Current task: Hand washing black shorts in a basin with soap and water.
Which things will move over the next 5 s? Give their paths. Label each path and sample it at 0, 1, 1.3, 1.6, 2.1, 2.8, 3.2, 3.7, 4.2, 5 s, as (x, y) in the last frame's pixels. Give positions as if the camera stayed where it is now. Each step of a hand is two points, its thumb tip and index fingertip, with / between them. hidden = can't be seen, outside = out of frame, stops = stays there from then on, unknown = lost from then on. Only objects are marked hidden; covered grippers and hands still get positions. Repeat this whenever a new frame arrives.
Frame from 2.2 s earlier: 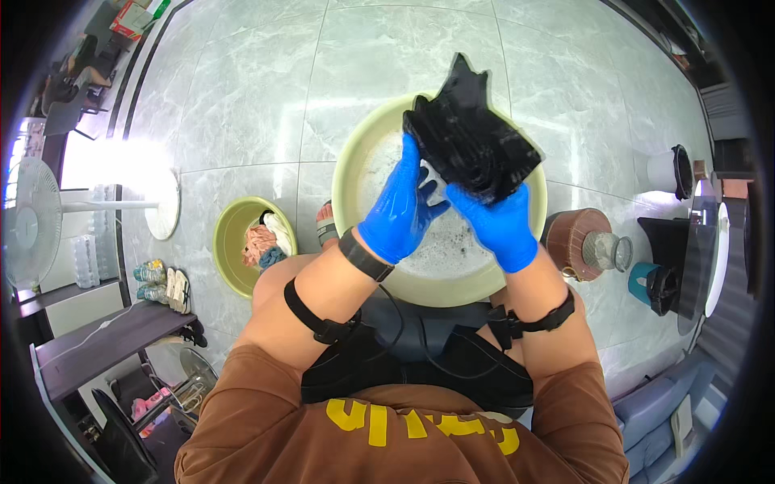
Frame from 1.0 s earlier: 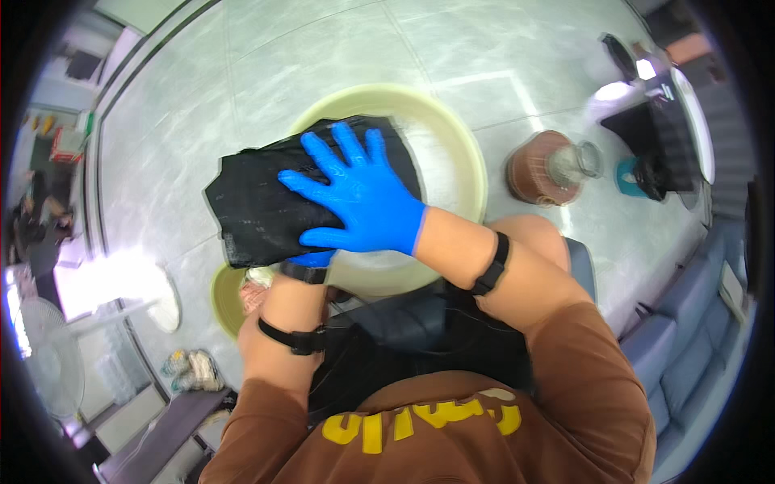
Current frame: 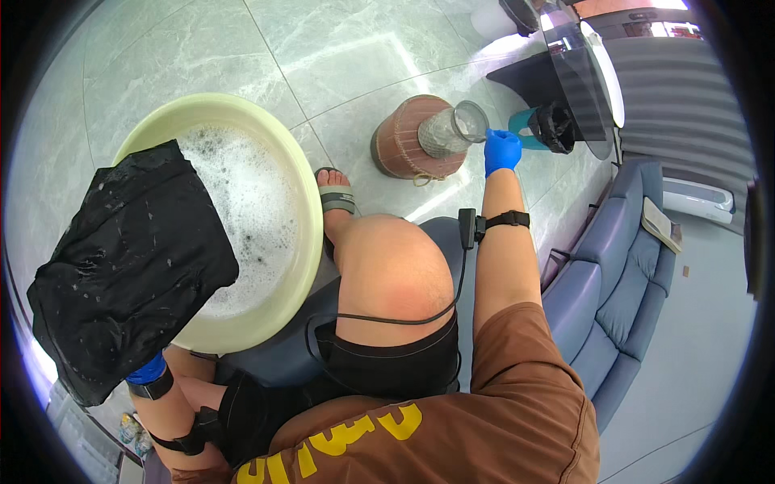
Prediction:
black shorts: hidden hidden hidden hidden hidden (171, 223) (163, 233) (148, 243) (130, 243) (148, 222)
metal spoon: (480, 137) (478, 140) (499, 133) (464, 93) (108, 301) (423, 108) (499, 138) hidden hidden hidden
right hand: (492, 127)/(493, 133) (500, 138)/(496, 137) (522, 147)/(523, 143) (520, 113)/(510, 103) (159, 307)/(138, 294) (501, 137)/(488, 124) (520, 139)/(512, 140) (262, 103)/(219, 154) (193, 131)/(180, 124) (158, 196)/(151, 193)

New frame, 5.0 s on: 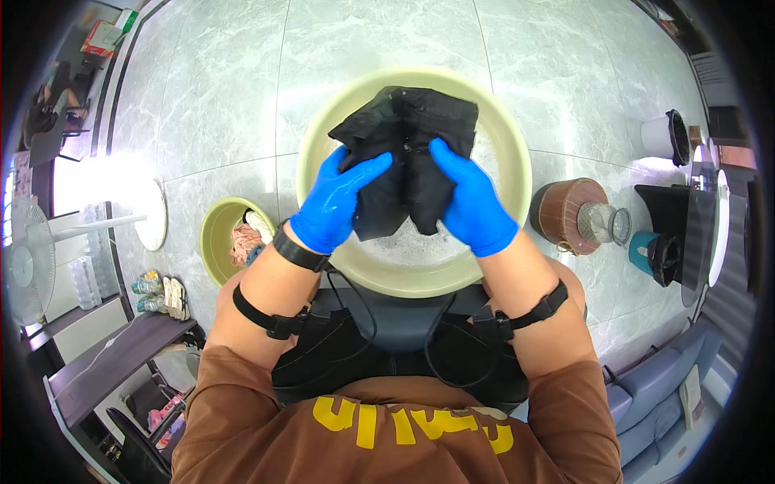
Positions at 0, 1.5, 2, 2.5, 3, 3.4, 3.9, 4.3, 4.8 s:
black shorts: (406, 151) (393, 166) (383, 167) (385, 161) (393, 148) (403, 150) (411, 147) (417, 147) (418, 153)
left hand: (388, 162)/(396, 134) (360, 130)/(389, 125) (359, 137)/(381, 127) (366, 146)/(389, 136) (284, 113)/(341, 105) (360, 151)/(372, 128) (398, 151)/(404, 134) (410, 171)/(415, 148) (407, 182)/(415, 156)
right hand: (438, 141)/(412, 130) (393, 186)/(385, 157) (387, 188)/(373, 164) (395, 179)/(375, 166) (483, 109)/(441, 98) (460, 131)/(425, 120) (447, 132)/(409, 123) (458, 119)/(409, 113) (468, 112)/(432, 95)

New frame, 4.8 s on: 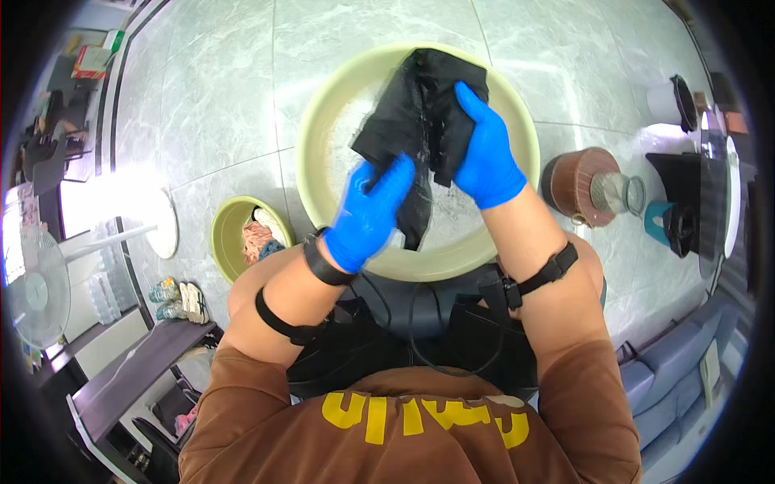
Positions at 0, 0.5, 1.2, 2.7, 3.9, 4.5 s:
black shorts: (418, 131) (356, 139) (371, 149) (404, 139) (398, 138) (391, 144)
left hand: (409, 161)/(415, 134) (300, 116)/(358, 99) (333, 126)/(386, 119) (372, 154)/(386, 132) (364, 102)/(405, 99) (376, 112)/(409, 110)
right hand: (465, 84)/(427, 70) (384, 150)/(413, 82) (395, 144)/(407, 103) (451, 102)/(409, 94) (398, 151)/(391, 120) (388, 165)/(396, 124)

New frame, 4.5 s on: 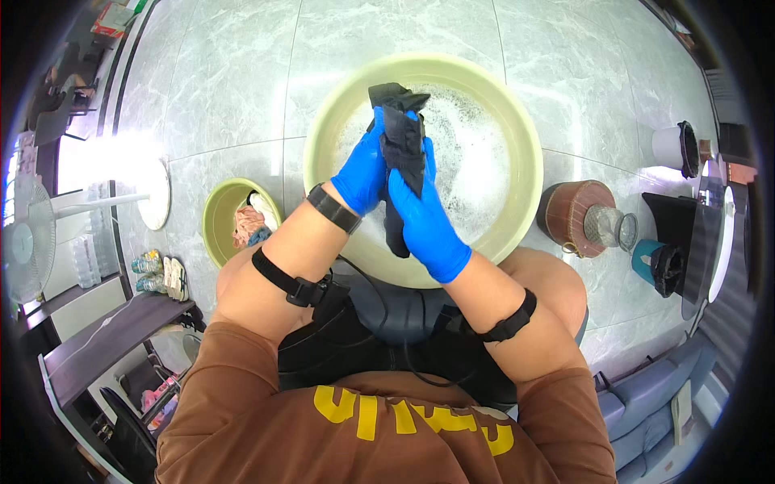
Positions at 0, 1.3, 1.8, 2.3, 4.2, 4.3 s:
black shorts: (402, 148) (441, 137) (435, 134) (384, 136) (398, 143) (398, 146)
left hand: (392, 114)/(423, 117) (401, 128)/(414, 106) (391, 140)/(407, 119) (346, 136)/(386, 107) (396, 155)/(426, 136) (392, 153)/(421, 136)
right hand: (398, 168)/(410, 129) (518, 104)/(465, 87) (510, 99)/(471, 85) (442, 119)/(444, 71) (457, 124)/(436, 100) (444, 134)/(439, 105)

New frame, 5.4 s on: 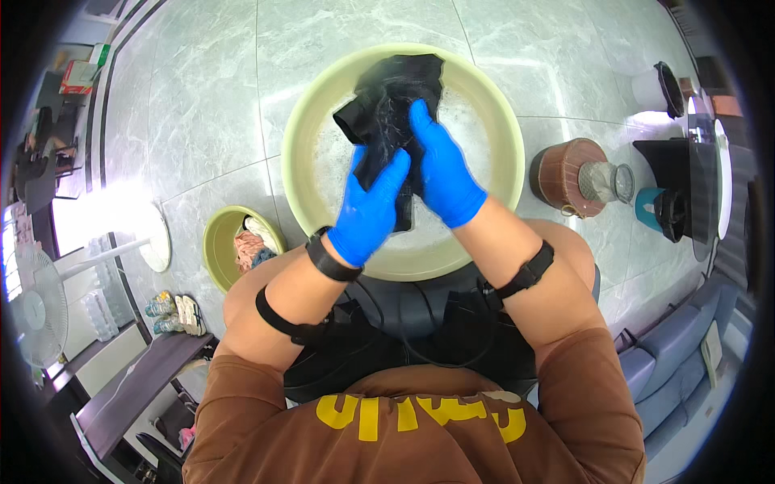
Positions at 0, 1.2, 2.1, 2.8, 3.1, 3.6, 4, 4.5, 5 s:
black shorts: (391, 123) (377, 131) (394, 133) (351, 129) (349, 136) (364, 131) (359, 134) (374, 132) (384, 117)
left hand: (392, 148)/(395, 121) (351, 130)/(375, 110) (389, 153)/(391, 124) (342, 124)/(382, 106) (326, 116)/(374, 108) (344, 117)/(385, 105) (340, 119)/(378, 106) (375, 150)/(374, 125) (289, 148)/(304, 116)
right hand: (410, 106)/(378, 99) (396, 108)/(374, 104) (420, 102)/(381, 101) (370, 153)/(374, 107) (357, 183)/(358, 135) (372, 144)/(377, 106) (372, 145)/(376, 107) (391, 112)/(384, 93) (498, 90)/(454, 68)

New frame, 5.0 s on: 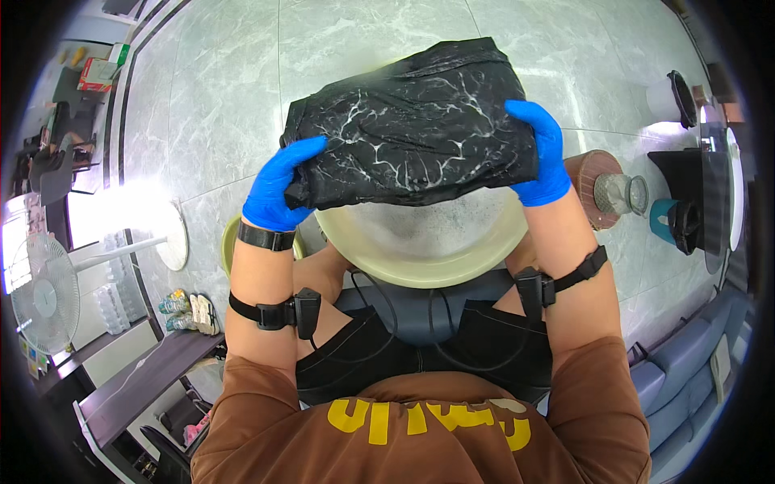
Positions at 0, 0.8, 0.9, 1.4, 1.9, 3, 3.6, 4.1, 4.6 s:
black shorts: (409, 127) (386, 137) (380, 141) (387, 145) (384, 156) (416, 165) (392, 151) (406, 127) (422, 144)
left hand: (317, 155)/(331, 123) (387, 152)/(389, 124) (398, 161)/(399, 127) (392, 168)/(403, 130) (398, 186)/(409, 152) (422, 211)/(432, 170) (356, 180)/(376, 135) (371, 151)/(365, 110) (414, 173)/(418, 122)
right hand: (517, 103)/(475, 81) (428, 123)/(403, 93) (411, 131)/(399, 100) (387, 173)/(420, 117) (400, 150)/(416, 113) (453, 102)/(404, 100) (471, 84)/(417, 85) (466, 105)/(420, 94) (453, 124)/(418, 111)

